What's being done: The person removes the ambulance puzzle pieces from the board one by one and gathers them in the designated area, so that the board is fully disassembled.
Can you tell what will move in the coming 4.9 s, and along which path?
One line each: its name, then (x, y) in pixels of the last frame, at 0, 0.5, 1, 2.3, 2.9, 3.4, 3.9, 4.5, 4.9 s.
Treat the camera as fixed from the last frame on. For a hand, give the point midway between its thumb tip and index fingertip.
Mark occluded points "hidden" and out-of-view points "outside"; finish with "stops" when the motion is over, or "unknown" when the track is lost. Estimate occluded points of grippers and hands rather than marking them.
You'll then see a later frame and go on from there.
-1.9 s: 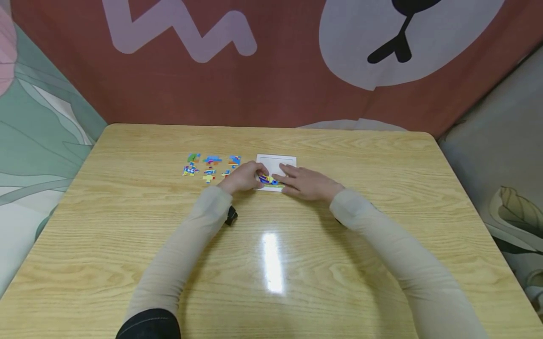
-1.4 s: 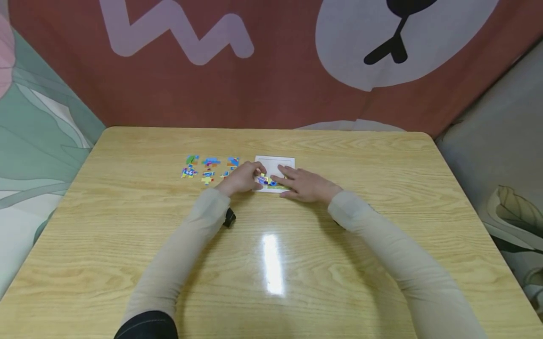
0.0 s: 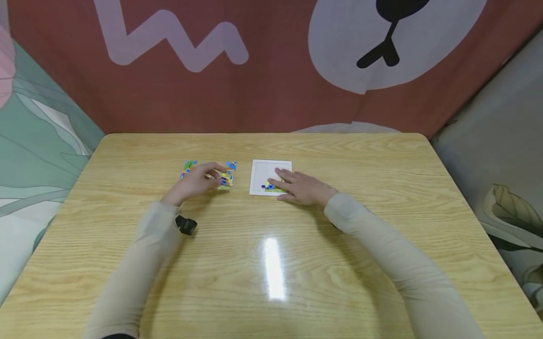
yellow and blue corner puzzle piece: (224, 182) (198, 186) (187, 191) (183, 193) stops
left hand: (226, 177) (200, 180) (189, 185) (183, 189) (183, 188) (185, 181) (212, 173) (254, 179) (266, 186)

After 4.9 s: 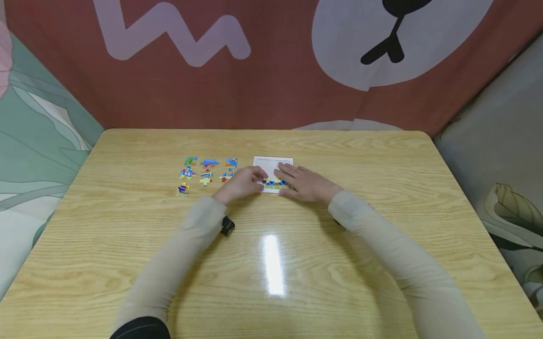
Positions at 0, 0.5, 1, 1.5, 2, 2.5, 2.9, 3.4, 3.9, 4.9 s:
edge puzzle piece with blue wheel: (271, 185) (271, 184) (271, 184) (271, 183) (272, 184) (272, 184) (272, 184) (270, 184) (254, 185) (217, 188)
left hand: (267, 183) (271, 182) (272, 184) (272, 184) (272, 184) (272, 183) (272, 183) (270, 179) (253, 179) (216, 183)

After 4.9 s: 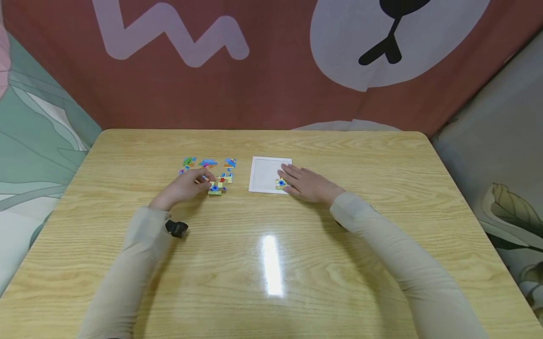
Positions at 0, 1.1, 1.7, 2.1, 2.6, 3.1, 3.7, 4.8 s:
edge puzzle piece with blue wheel: (216, 188) (203, 191) stops
left hand: (214, 183) (201, 186) (201, 187) (201, 189) (203, 177) (235, 171) (269, 180) (281, 183)

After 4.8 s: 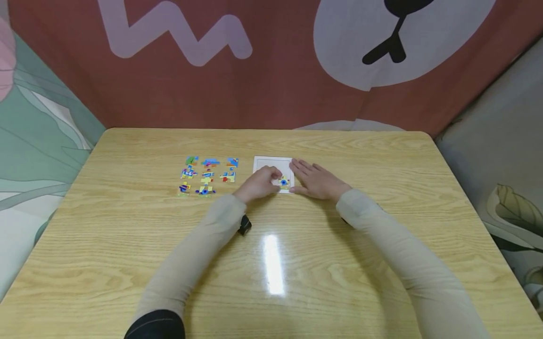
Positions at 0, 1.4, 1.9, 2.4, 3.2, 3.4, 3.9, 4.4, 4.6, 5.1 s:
corner puzzle piece with blue wheel: (284, 183) (285, 183) (284, 183) (284, 183) (285, 182) (285, 182) (282, 183) (265, 180) (257, 179) (244, 180)
left hand: (284, 183) (284, 184) (285, 183) (285, 183) (286, 178) (286, 180) (281, 181) (263, 176) (256, 174) (242, 174)

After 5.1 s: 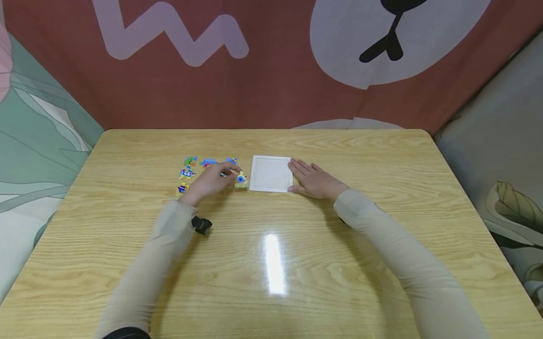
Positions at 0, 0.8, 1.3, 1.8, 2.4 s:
corner puzzle piece with blue wheel: (242, 180) (226, 187) (225, 189) (226, 190) hidden
left hand: (241, 174) (226, 180) (225, 183) (225, 185) unknown

